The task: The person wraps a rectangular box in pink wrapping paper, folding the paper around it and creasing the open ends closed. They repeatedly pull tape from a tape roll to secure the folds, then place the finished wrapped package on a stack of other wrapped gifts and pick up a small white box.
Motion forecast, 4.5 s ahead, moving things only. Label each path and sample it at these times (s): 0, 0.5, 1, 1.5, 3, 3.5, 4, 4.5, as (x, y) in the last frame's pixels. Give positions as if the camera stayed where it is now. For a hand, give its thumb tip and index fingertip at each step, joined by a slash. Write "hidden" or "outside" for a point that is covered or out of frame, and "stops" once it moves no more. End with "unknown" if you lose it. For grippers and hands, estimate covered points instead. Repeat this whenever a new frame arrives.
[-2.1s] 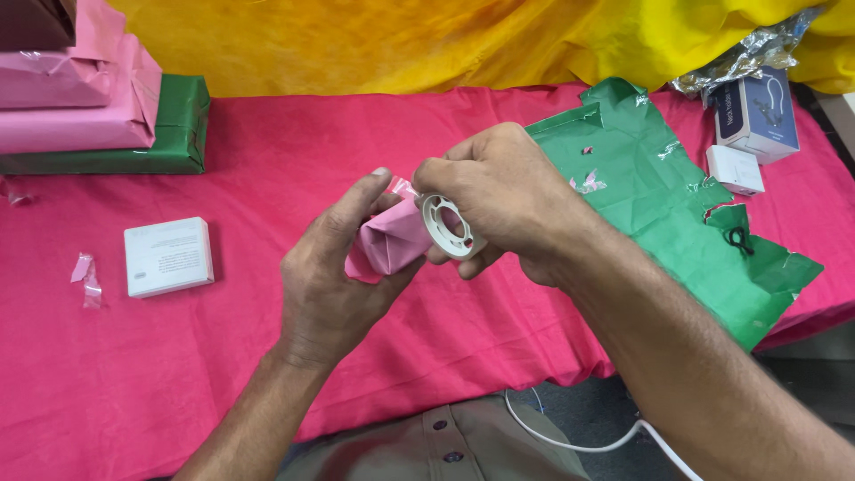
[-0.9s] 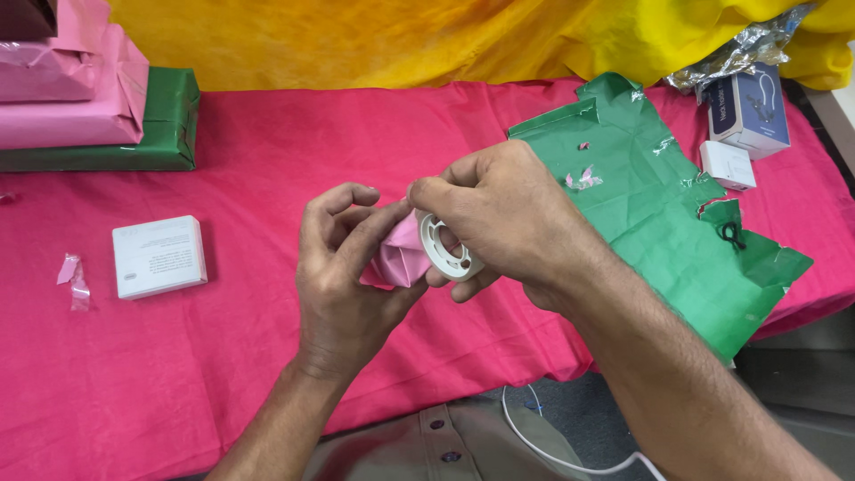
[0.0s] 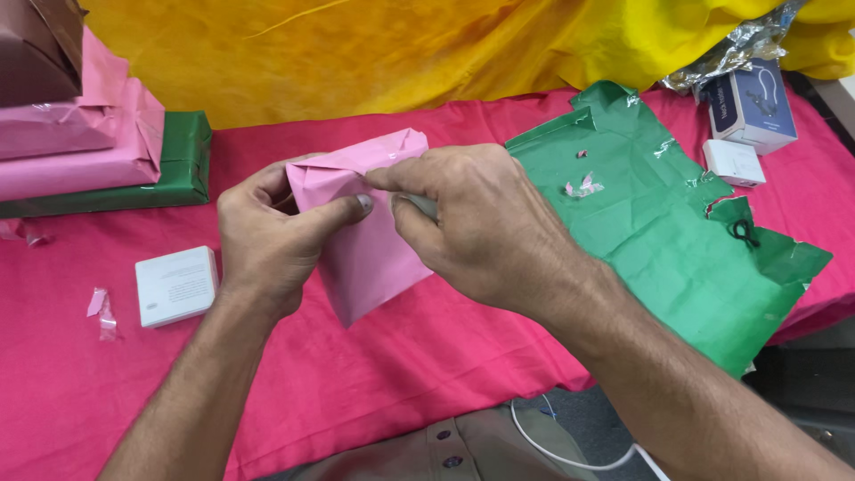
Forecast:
pink wrapped box: (363, 227) (367, 234) (365, 251) (365, 262) (375, 264) stops
roll of clear tape with white core: (419, 207) (405, 228) hidden hidden (373, 254) (373, 232) (349, 229) (347, 223)
left hand: (363, 202)/(347, 169) (358, 207)/(345, 179) (346, 230)/(340, 191) (344, 204)/(330, 201) (374, 210)/(368, 211) (393, 243)/(372, 221) (346, 211)/(345, 222) (343, 200)/(347, 224)
right hand: (400, 200)/(374, 169) (396, 223)/(374, 200) (381, 247)/(359, 220) (383, 253)/(367, 228) (378, 280)/(391, 227) (464, 252)/(448, 242) (507, 253)/(500, 251) (506, 260)/(503, 253)

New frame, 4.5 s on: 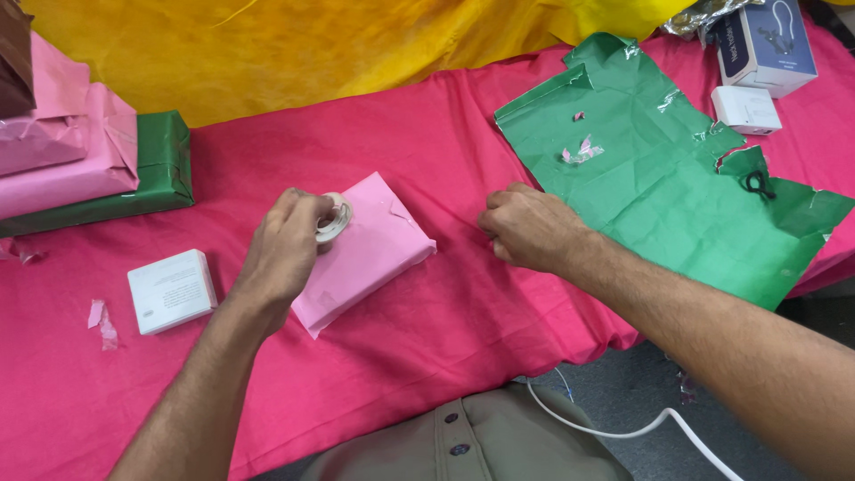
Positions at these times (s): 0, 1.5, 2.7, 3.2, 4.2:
left hand: (322, 194)/(331, 218) (327, 206)/(343, 219) (347, 230)/(334, 227) (346, 247)/(331, 226) (324, 242)/(316, 239)
right hand: (503, 240)/(500, 234) (506, 240)/(497, 230) (377, 226)/(375, 218) (371, 233)/(367, 228) (378, 221)/(379, 215)

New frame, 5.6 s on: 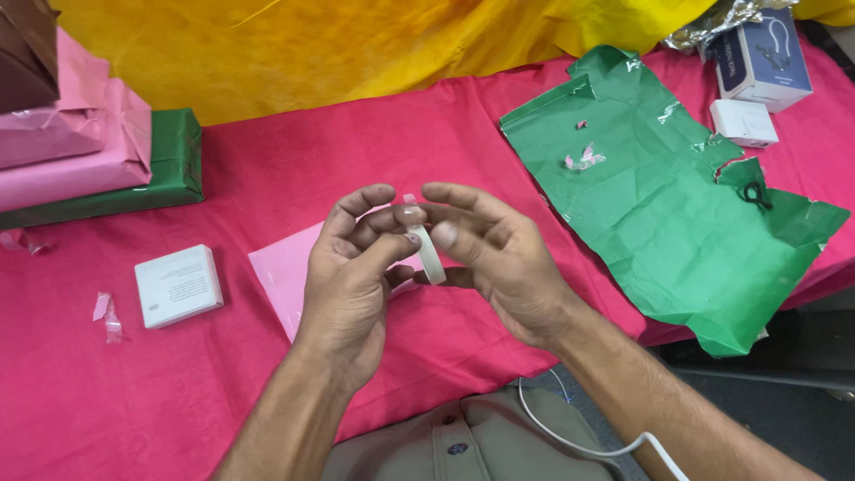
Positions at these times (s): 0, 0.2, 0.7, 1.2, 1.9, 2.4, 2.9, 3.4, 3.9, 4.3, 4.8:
pink wrapped box: (314, 274) (314, 274) (314, 274) (314, 274) (314, 274) (314, 274) (319, 195) (352, 146) (354, 156) (285, 154) (182, 81)
roll of clear tape with white core: (426, 254) (438, 262) (426, 284) (481, 295) hidden hidden hidden (506, 271) stops
left hand: (410, 235)/(390, 195) (425, 234)/(400, 202) (408, 228)/(368, 193) (368, 228)/(291, 179) (338, 260)/(303, 208) (327, 321)/(233, 263) (317, 273)/(192, 191) (275, 143)/(277, 154) (281, 162)/(280, 143) (156, 180)/(182, 129) (90, 153)/(39, 88)
right hand: (449, 236)/(432, 198) (434, 259)/(427, 206) (424, 259)/(416, 251) (469, 269)/(466, 274) (481, 265)/(487, 251) (449, 253)/(453, 225) (428, 183)/(409, 162) (455, 151)/(456, 131) (445, 144)/(428, 144) (390, 187)/(374, 88) (335, 167)/(352, 71)

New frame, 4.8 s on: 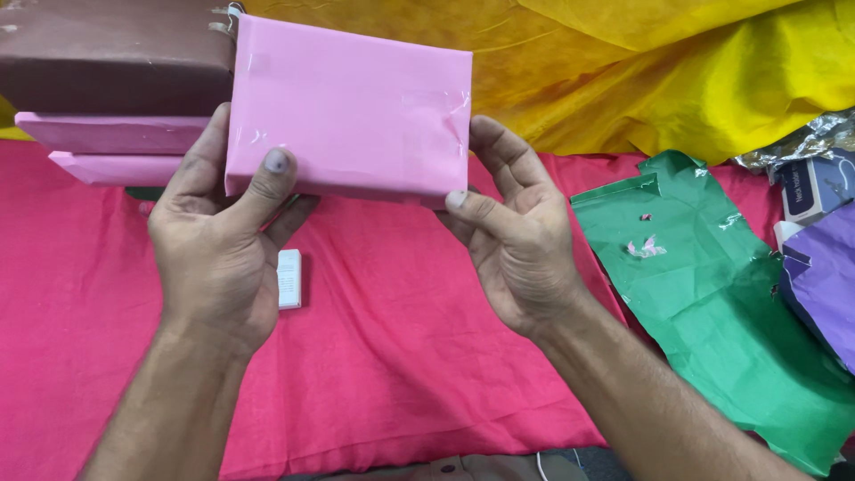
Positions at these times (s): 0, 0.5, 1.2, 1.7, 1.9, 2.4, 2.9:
pink wrapped box: (351, 114) (83, 266) (169, 244) (188, 235) stops
small white box with printed text: (286, 279) (257, 273) (280, 289) (276, 289) (271, 282) (209, 294) (185, 313)
left hand: (280, 158)/(242, 105) outside (96, 265)/(73, 253) (123, 264)/(96, 271) (134, 265)/(105, 260) (198, 306)/(169, 288) (209, 318)/(178, 289)
right hand: (455, 196)/(475, 122) (290, 287)/(291, 248) (305, 317)/(299, 285) (295, 319)/(295, 282) (291, 317)/(288, 272) (377, 288)/(373, 259) (474, 281)/(470, 268)

